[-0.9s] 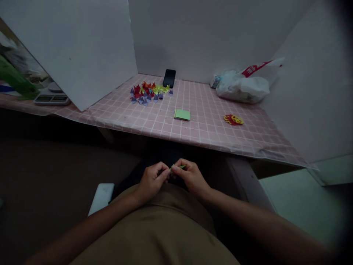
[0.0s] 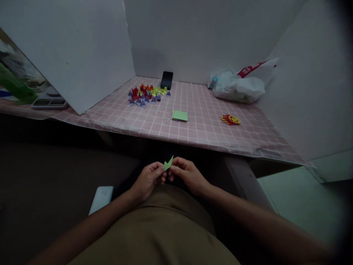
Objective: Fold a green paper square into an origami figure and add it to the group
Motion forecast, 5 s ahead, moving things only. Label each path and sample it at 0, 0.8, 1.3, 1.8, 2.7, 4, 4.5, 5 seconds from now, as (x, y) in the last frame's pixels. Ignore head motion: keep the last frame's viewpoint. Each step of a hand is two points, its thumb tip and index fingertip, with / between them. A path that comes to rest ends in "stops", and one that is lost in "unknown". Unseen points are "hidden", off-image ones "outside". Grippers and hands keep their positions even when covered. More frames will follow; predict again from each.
green origami figure: (168, 165) (170, 166) (170, 167) (168, 173) (167, 171) (169, 171) (171, 169) (168, 168)
left hand: (167, 167)/(164, 174) (170, 169)/(168, 175) (169, 173)/(168, 171) (168, 172)/(167, 171) (166, 168)/(165, 172) (169, 173)/(166, 170) (172, 175)/(172, 174) (164, 169)/(165, 171)

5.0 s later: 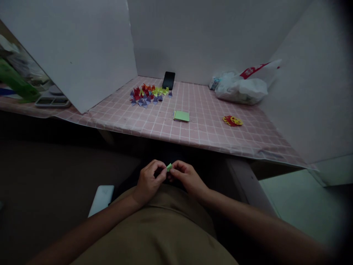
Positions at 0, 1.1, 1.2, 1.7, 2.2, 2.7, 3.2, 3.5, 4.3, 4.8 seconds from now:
green origami figure: (169, 168) (170, 174) (171, 174) (173, 177) (167, 179) (170, 174) (176, 159) (175, 161) (171, 170) (171, 170)
left hand: (165, 169)/(166, 171) (168, 171)/(168, 176) (168, 172)/(167, 177) (170, 172)/(170, 176) (167, 171)/(163, 179) (172, 165)/(168, 173) (179, 162)/(175, 166) (175, 162)/(174, 166) (172, 162)/(171, 170) (171, 161)/(168, 169)
right hand: (169, 170)/(171, 172) (171, 169)/(173, 175) (170, 169)/(172, 175) (171, 169)/(174, 175) (169, 175)/(169, 179) (172, 170)/(174, 175) (178, 160)/(180, 167) (175, 163)/(178, 168) (170, 169)/(175, 175) (171, 167)/(173, 172)

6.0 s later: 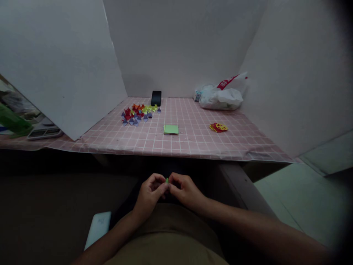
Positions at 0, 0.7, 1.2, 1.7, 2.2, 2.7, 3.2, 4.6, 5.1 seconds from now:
green origami figure: (167, 181) (167, 183) (167, 186) (167, 188) (166, 187) (167, 184) (165, 186) (169, 191) (166, 183)
left hand: (168, 182)/(166, 183) (166, 184)/(165, 180) (166, 185)/(165, 184) (167, 185)/(166, 186) (166, 182)/(164, 181) (166, 184)/(164, 188) (164, 183)/(163, 186) (168, 189)/(168, 192) (164, 185)/(161, 194)
right hand: (169, 185)/(171, 190) (169, 185)/(170, 188) (168, 187)/(170, 190) (166, 184)/(169, 187) (166, 184)/(168, 188) (167, 184)/(168, 188) (166, 183)/(166, 182) (166, 184)/(171, 190) (165, 185)/(170, 192)

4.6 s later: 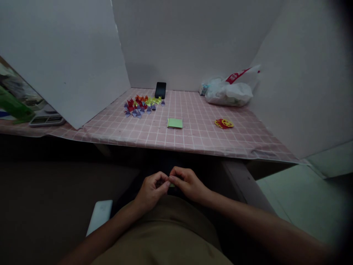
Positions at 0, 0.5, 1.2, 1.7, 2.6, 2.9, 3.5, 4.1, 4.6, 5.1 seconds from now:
green origami figure: (171, 184) (168, 176) (169, 172) (169, 173) (166, 177) (166, 178) (166, 177) (169, 178) (167, 174) (167, 173)
left hand: (170, 182)/(169, 185) (167, 178)/(163, 186) (165, 172)/(168, 175) (167, 172)/(169, 175) (165, 176)/(165, 179) (164, 177)/(165, 180) (164, 178)/(165, 181) (166, 180)/(165, 184) (163, 176)/(163, 180) (166, 174)/(165, 178)
right hand: (168, 177)/(173, 184) (168, 178)/(172, 186) (172, 174)/(171, 177) (174, 173)/(170, 178) (170, 179)/(167, 178) (170, 180)/(168, 180) (169, 181)/(170, 183) (174, 170)/(175, 175) (171, 176)/(169, 170) (172, 179)/(168, 182)

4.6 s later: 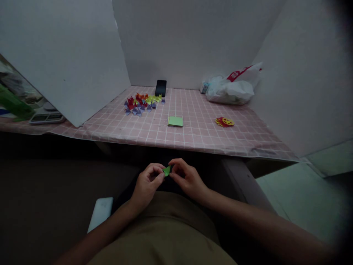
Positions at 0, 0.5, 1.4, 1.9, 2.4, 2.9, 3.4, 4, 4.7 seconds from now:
left hand: (163, 173)/(163, 178) (166, 172)/(165, 175) (166, 173)/(166, 176) (168, 175)/(166, 173) (169, 179)/(167, 171) (169, 183)/(166, 172) (167, 181)/(164, 170) (170, 179)/(165, 171) (169, 176)/(163, 175)
right hand: (171, 174)/(169, 167) (172, 177)/(168, 180) (170, 173)/(170, 172) (171, 175)/(172, 179) (171, 174)/(173, 179) (172, 174)/(173, 177) (168, 179)/(167, 177) (171, 173)/(172, 176) (171, 175)/(170, 174)

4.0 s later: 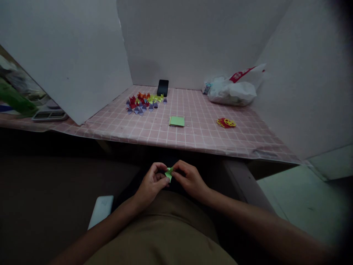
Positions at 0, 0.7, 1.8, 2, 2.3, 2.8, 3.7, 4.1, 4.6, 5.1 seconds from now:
green origami figure: (169, 174) (168, 174) (167, 176) (167, 176) (166, 176) (167, 173) (166, 170) (156, 149) (142, 118) (144, 113)
left hand: (171, 179)/(166, 170) (170, 175)/(164, 174) (168, 175)/(164, 175) (168, 175)/(164, 174) (167, 174)/(164, 173) (167, 175)/(164, 174) (166, 171)/(165, 171) (158, 147)/(156, 149) (141, 118)/(141, 118) (143, 114)/(143, 112)
right hand: (172, 172)/(173, 176) (172, 174)/(171, 173) (171, 175)/(170, 175) (171, 176)/(168, 174) (171, 177)/(169, 176) (170, 177)/(167, 174) (175, 169)/(173, 170) (182, 160)/(181, 163) (187, 153)/(186, 155) (187, 153)/(185, 154)

